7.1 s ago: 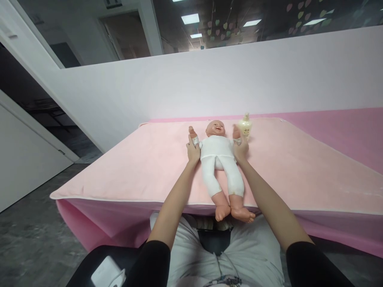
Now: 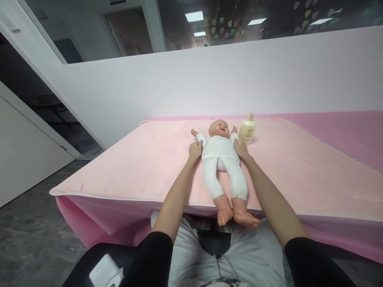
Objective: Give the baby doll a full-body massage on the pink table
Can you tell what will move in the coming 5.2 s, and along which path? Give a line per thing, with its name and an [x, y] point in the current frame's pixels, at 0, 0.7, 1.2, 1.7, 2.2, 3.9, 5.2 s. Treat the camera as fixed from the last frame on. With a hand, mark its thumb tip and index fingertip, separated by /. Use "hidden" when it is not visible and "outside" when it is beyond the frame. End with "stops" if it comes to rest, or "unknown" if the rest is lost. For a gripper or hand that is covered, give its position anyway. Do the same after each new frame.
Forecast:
right hand: [236, 139]/[234, 136] [236, 144]/[234, 137] [240, 148]/[242, 146] [239, 146]/[236, 139] [236, 141]/[235, 139] [235, 143]/[234, 140] [239, 148]/[238, 144]

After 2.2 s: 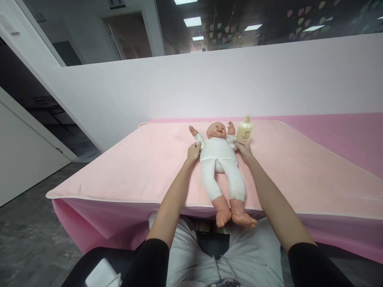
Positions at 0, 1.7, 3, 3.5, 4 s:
right hand: [234, 143]/[233, 141] [232, 144]/[232, 142] [237, 150]/[235, 146] [235, 146]/[233, 141] [232, 142]/[233, 145]

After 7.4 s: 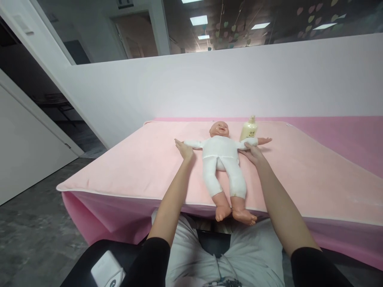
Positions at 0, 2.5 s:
left hand: [190, 147]/[177, 138] [215, 157]/[211, 148]
right hand: [244, 144]/[245, 140] [230, 148]/[229, 142]

